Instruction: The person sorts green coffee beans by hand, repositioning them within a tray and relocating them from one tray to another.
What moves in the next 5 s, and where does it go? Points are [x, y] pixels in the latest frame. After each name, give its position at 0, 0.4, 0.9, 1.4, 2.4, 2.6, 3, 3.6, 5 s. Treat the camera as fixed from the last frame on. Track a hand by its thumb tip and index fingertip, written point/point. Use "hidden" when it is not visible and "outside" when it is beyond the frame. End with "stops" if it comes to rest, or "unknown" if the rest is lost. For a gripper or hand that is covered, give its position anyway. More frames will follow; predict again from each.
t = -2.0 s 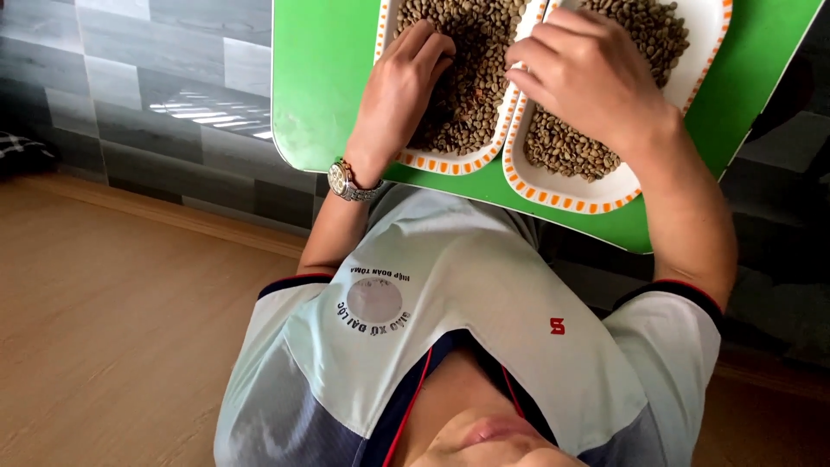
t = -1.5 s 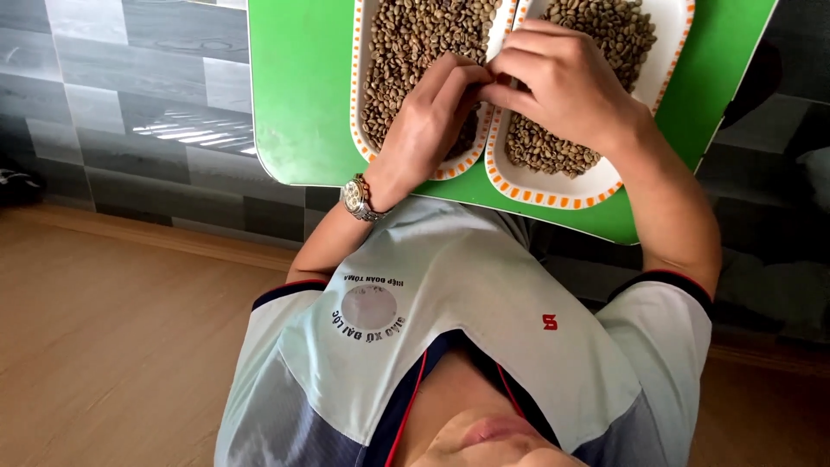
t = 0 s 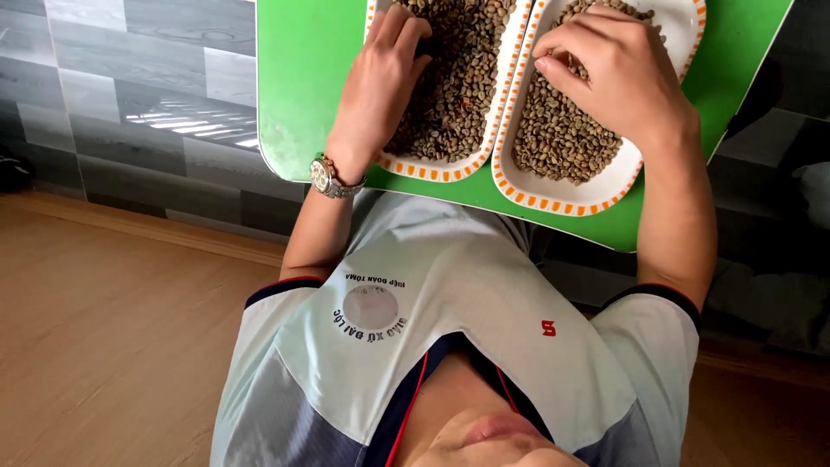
left hand: [423, 58]/[425, 35] [426, 54]/[431, 39] [428, 53]/[430, 42] [446, 59]/[446, 54] [526, 146]/[529, 135] [522, 150]/[523, 138] [421, 67]/[413, 59] [433, 29]/[428, 13] [556, 142]/[538, 130]
right hand: [542, 58]/[546, 52] [539, 59]/[539, 53] [537, 63]/[537, 55] [529, 68]/[533, 66] [558, 99]/[559, 88] [513, 55]/[516, 46] [463, 18]/[465, 20] [466, 21]/[470, 24] [567, 81]/[571, 72]

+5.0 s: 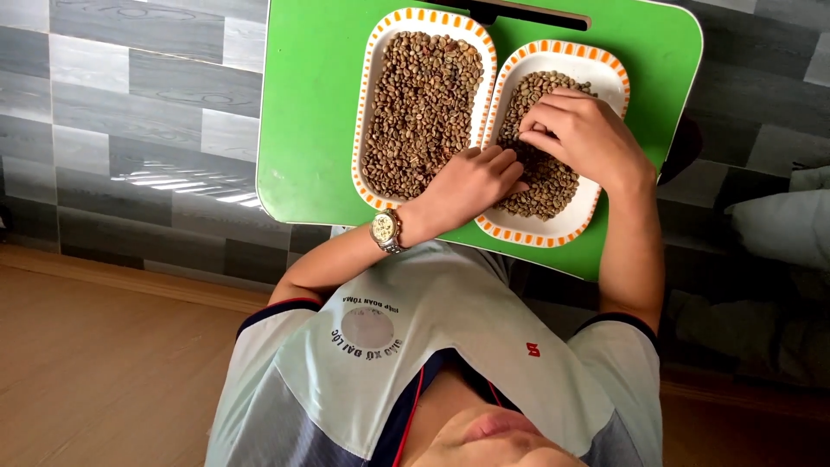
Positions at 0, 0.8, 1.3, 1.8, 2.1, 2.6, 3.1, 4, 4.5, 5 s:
left hand: [524, 184]/[508, 174] [458, 164]/[454, 157] [388, 141]/[386, 138] [394, 128]/[396, 119] [392, 135]/[396, 120] [408, 136]/[414, 116] [452, 166]/[463, 141] [432, 167]/[437, 157] [419, 148]/[420, 141] [428, 136]/[427, 127]
right hand: [529, 135]/[531, 128] [504, 140]/[507, 130] [446, 150]/[452, 127] [440, 127]/[435, 117] [435, 131]/[429, 122] [440, 140]/[436, 135] [484, 162]/[481, 145] [564, 167]/[567, 162] [490, 174]/[493, 169] unknown

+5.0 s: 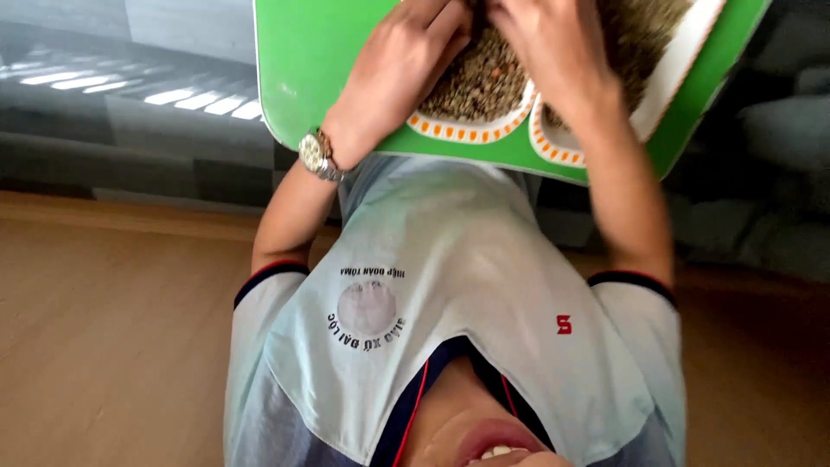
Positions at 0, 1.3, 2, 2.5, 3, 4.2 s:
left hand: [460, 40]/[460, 26] outside [478, 40]/[494, 24] [601, 132]/[606, 122] [610, 163]/[617, 155] outside

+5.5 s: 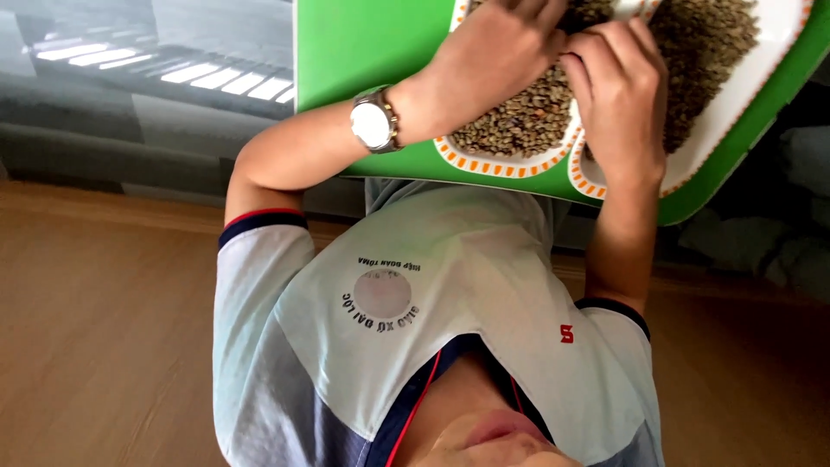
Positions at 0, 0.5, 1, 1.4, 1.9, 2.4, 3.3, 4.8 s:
green coffee bean: hidden hidden hidden [568, 91] [660, 118] hidden hidden hidden
left hand: [537, 33]/[533, 27] [548, 58]/[542, 40] [542, 57]/[541, 54] [541, 57]/[542, 53] [540, 57]/[543, 53] [549, 66]/[547, 56] [550, 58]/[558, 54] [529, 48]/[535, 43]
right hand: [565, 50]/[571, 44] [653, 107]/[666, 100] [565, 90]/[575, 75] [575, 83]/[577, 86] [662, 119]/[673, 119] [672, 119]/[682, 113] [607, 98]/[615, 101] [620, 102]/[641, 96]

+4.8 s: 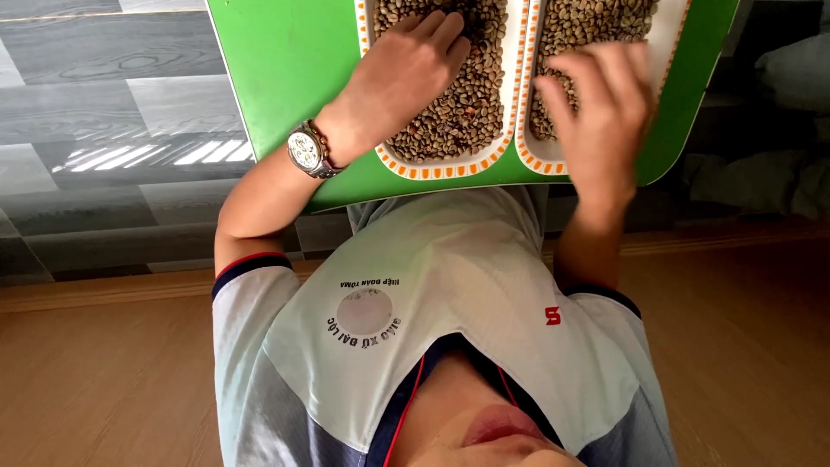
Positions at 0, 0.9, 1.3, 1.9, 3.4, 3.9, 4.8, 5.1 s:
green coffee bean: hidden hidden hidden hidden hidden [479, 67] [575, 77] hidden
left hand: [440, 49]/[443, 43] [463, 75]/[439, 53] [458, 55]/[455, 49] [458, 64]/[448, 28] [434, 40]/[435, 32] [457, 63]/[454, 59] [428, 80]/[395, 26] [420, 56]/[416, 33]
right hand: [538, 73]/[550, 62] [485, 65]/[488, 60] [551, 77]/[557, 66] [549, 68]/[559, 64] [595, 84]/[601, 65] [478, 72]/[485, 68] [576, 83]/[589, 77] [526, 82]/[538, 77]

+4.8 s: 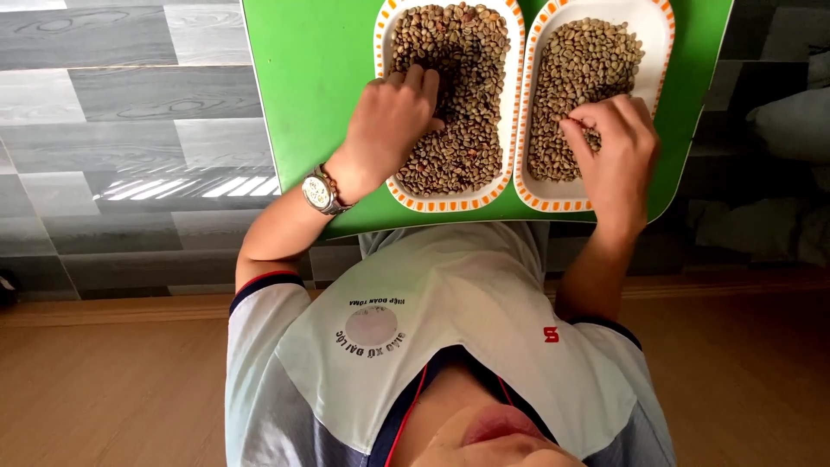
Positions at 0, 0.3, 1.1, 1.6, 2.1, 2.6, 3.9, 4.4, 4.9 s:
left hand: [438, 121]/[412, 76] [432, 101]/[429, 81] [442, 104]/[441, 81] [448, 105]/[442, 84] [450, 90]/[447, 88] [453, 95]/[455, 94] [444, 71]/[446, 55] [450, 33]/[472, 2] [451, 32]/[462, 24]
right hand: [565, 125]/[576, 119] [522, 123]/[532, 118] [465, 122]/[472, 88] [465, 118]/[474, 102] [467, 113]/[471, 104] [478, 112]/[482, 111] [535, 130]/[540, 118] [547, 131]/[556, 116] [543, 120]/[552, 108]

